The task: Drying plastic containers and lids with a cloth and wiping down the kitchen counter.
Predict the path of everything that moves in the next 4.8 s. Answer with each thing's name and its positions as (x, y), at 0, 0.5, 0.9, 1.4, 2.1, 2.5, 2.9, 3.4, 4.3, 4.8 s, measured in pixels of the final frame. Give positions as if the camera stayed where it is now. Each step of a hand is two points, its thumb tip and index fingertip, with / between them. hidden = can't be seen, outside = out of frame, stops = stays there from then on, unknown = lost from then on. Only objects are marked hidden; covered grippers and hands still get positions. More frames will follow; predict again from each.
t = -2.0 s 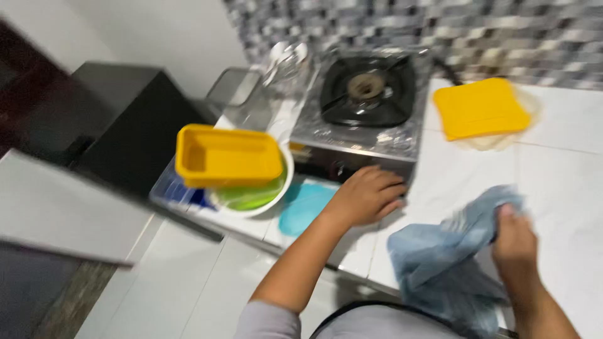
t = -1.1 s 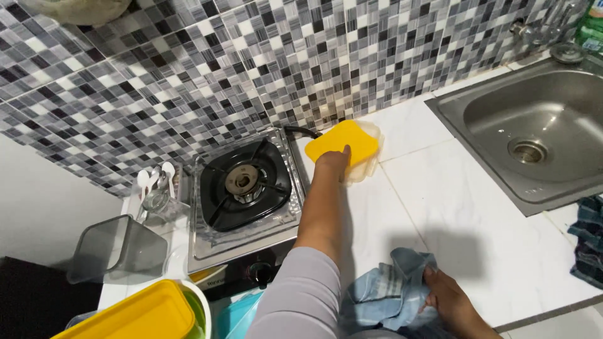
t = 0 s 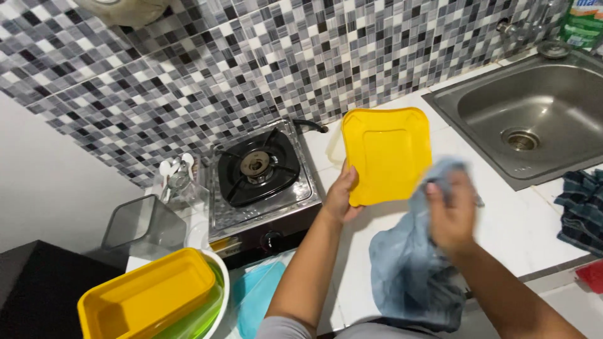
yellow square plastic lid: (386, 156) (413, 177) (410, 183) (364, 149) (386, 145) (407, 164) (406, 159) (391, 165) (368, 171) (370, 173)
light blue striped cloth: (416, 254) (406, 255) (404, 254) (401, 247) (406, 241) (415, 220) (414, 223) (416, 211) (411, 221) (408, 230)
left hand: (355, 166)/(364, 146) (376, 198)/(371, 173) (381, 210)/(377, 177) (336, 171)/(359, 154) (359, 177)/(366, 164) (371, 190)/(375, 169) (376, 190)/(373, 163) (371, 196)/(373, 173) (327, 179)/(348, 152) (322, 179)/(345, 152)
right hand: (437, 193)/(441, 185) (368, 201)/(367, 168) (373, 189)/(378, 156) (363, 208)/(360, 186) (372, 201)/(362, 174) (372, 169)/(362, 147) (372, 176)/(368, 151) (398, 140)/(426, 108) (374, 160)/(380, 130) (386, 162)/(390, 132)

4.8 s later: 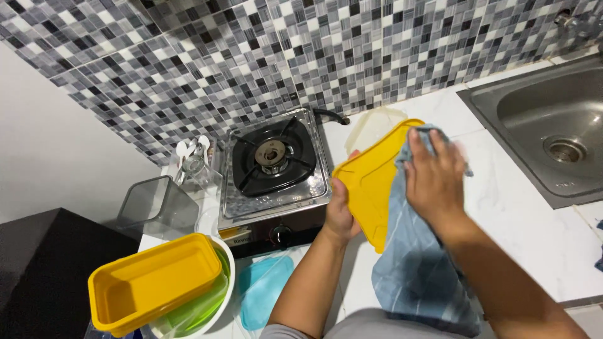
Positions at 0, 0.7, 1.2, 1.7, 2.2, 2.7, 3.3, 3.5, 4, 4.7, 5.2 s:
yellow square plastic lid: (384, 181) (366, 155) (377, 164) (374, 147) (383, 139) (397, 175) (388, 179) (386, 181) (387, 209) (396, 212) (387, 212)
light blue striped cloth: (420, 243) (404, 269) (429, 249) (410, 261) (420, 251) (438, 250) (442, 253) stops
left hand: (333, 180)/(361, 152) (304, 175)/(322, 143) (315, 176)/(337, 144) (307, 169)/(325, 137) (325, 175)/(350, 146) (354, 198)/(345, 165) (346, 184)/(346, 149) (345, 183)/(353, 145) (359, 193)/(381, 166) (383, 189)/(393, 162) (374, 179)/(378, 164)
right hand: (405, 167)/(413, 135) (390, 216)/(384, 209) (428, 171)/(430, 158) (402, 198)/(408, 192) (421, 172)/(437, 162) (460, 152)/(470, 136) (451, 161)/(451, 149) (445, 166)/(443, 152) (435, 168)/(426, 149) (430, 167)/(430, 151) (434, 169)/(425, 155)

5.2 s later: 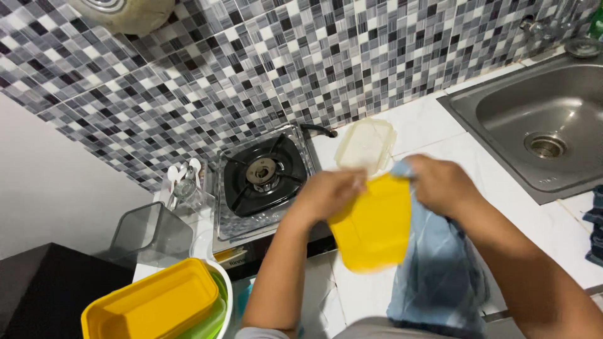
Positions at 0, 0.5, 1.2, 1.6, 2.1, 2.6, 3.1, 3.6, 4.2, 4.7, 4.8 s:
yellow square plastic lid: (375, 220) (374, 203) (373, 190) (380, 214) (384, 200) (403, 183) (393, 203) (373, 208) (375, 196) (376, 202) (362, 189)
light blue striped cloth: (435, 256) (431, 260) (430, 249) (434, 251) (429, 247) (432, 259) (429, 271) (417, 279) (401, 297) (418, 290) (417, 290)
left hand: (360, 188)/(363, 173) (350, 188)/(353, 151) (341, 179)/(331, 153) (371, 188)/(373, 175) (348, 207)/(365, 181) (336, 195)/(381, 183) (335, 212)/(375, 184) (312, 226)/(347, 192) (320, 220)/(352, 195) (314, 215)/(346, 189) (300, 209)/(334, 182)
right hand: (416, 174)/(407, 161) (426, 178)/(422, 163) (427, 159)/(434, 149) (406, 168)/(405, 157) (415, 148)/(430, 155) (361, 220)/(359, 206) (398, 195)/(402, 172) (385, 193)/(387, 182) (367, 221)/(359, 206) (384, 207)/(370, 188) (390, 209)/(376, 190)

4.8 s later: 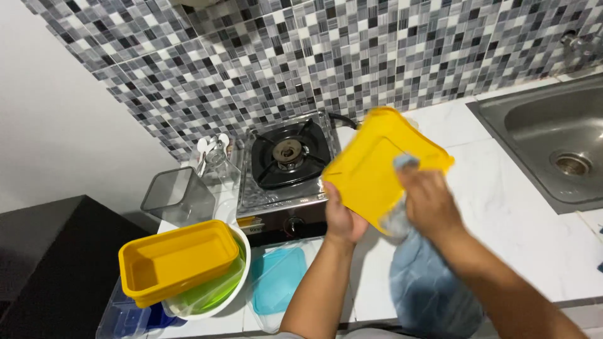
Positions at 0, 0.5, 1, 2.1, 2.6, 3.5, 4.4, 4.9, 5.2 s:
yellow square plastic lid: (385, 169) (408, 176) (402, 178) (442, 122) (384, 193) (394, 196) (411, 194) (418, 170) (457, 135)
light blue striped cloth: (429, 268) (431, 240) (431, 243) (440, 267) (440, 275) (431, 267) (416, 254) (446, 244) (465, 245)
left hand: (326, 181)/(359, 162) (351, 174)/(381, 157) (353, 174)/(382, 159) (395, 229)/(377, 185) (333, 185)/(357, 169) (338, 188)/(356, 172) (370, 194)/(391, 173) (351, 202)/(364, 189) (434, 291)/(432, 261)
right hand: (410, 191)/(399, 171) (417, 161)/(419, 149) (418, 164)/(416, 139) (462, 177)/(465, 171) (450, 201)/(447, 195) (370, 260)/(360, 229) (387, 198)/(388, 172) (460, 141)/(474, 146) (524, 134)/(521, 136)

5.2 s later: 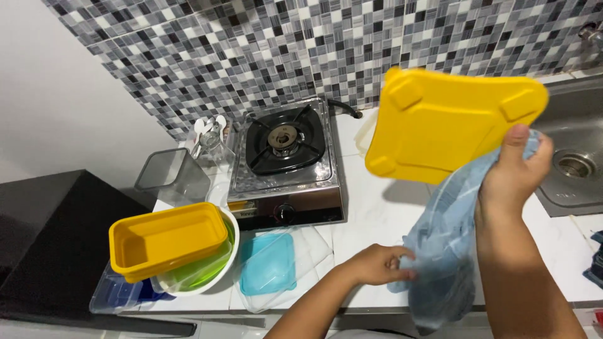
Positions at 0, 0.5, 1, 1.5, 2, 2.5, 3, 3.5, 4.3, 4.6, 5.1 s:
yellow square plastic lid: (450, 127) (430, 169) (413, 165) (403, 172) (423, 191) (421, 169) (431, 179) (451, 152) (418, 135) (387, 167) (338, 175)
light blue striped cloth: (447, 240) (413, 227) (391, 200) (389, 209) (394, 227) (389, 241) (382, 234) (390, 250) (395, 252) (415, 273) (459, 226)
left hand: (411, 282)/(414, 253) (348, 157)/(345, 150) (407, 183)/(385, 137) (373, 161)/(354, 130) (390, 166)/(389, 147) (365, 156)/(366, 157) (364, 158)/(367, 153) (362, 159)/(381, 161) (391, 178)/(388, 161) (346, 171)/(350, 162) (299, 182)/(317, 160)
right hand: (520, 131)/(518, 132) (481, 180)/(493, 177) (449, 198)/(460, 193) (445, 197)/(449, 185) (433, 193)/(441, 175) (471, 187)/(467, 185) (476, 192)/(474, 183) (457, 203)/(469, 195) (398, 226)/(406, 199) (420, 250)/(409, 217) (464, 226)/(484, 196)

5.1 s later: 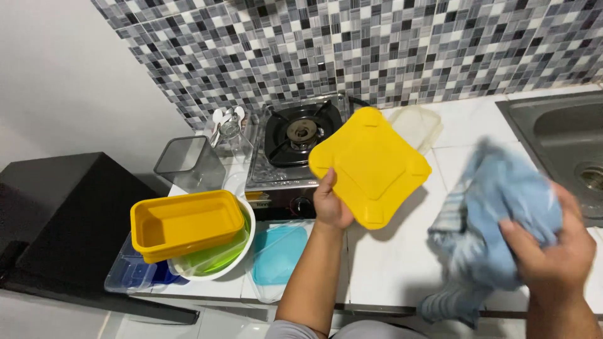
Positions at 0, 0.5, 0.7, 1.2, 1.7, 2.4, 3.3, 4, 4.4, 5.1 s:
yellow square plastic lid: (369, 168) (397, 175) (399, 171) (409, 163) (399, 146) (403, 148) (431, 166) (437, 158) (422, 183) (424, 165)
light blue striped cloth: (495, 221) (413, 242) (413, 242) (422, 239) (423, 241) (432, 238) (457, 223) (433, 229) (446, 206) (411, 221)
left hand: (331, 172)/(349, 152) (366, 180)/(370, 146) (364, 175)/(369, 143) (372, 172)/(397, 145) (357, 158)/(375, 126) (345, 151)/(361, 123) (401, 181)/(417, 161) (399, 176)/(415, 150) (383, 179)/(404, 157) (386, 174)/(407, 159)
right hand: (501, 221)/(523, 193) (397, 182)/(397, 153) (384, 192)/(387, 165) (400, 182)/(399, 175) (394, 192)/(391, 181) (438, 185)/(434, 179) (430, 175)/(431, 166) (424, 171)/(423, 167) (471, 124)/(478, 116) (411, 148)/(416, 120)

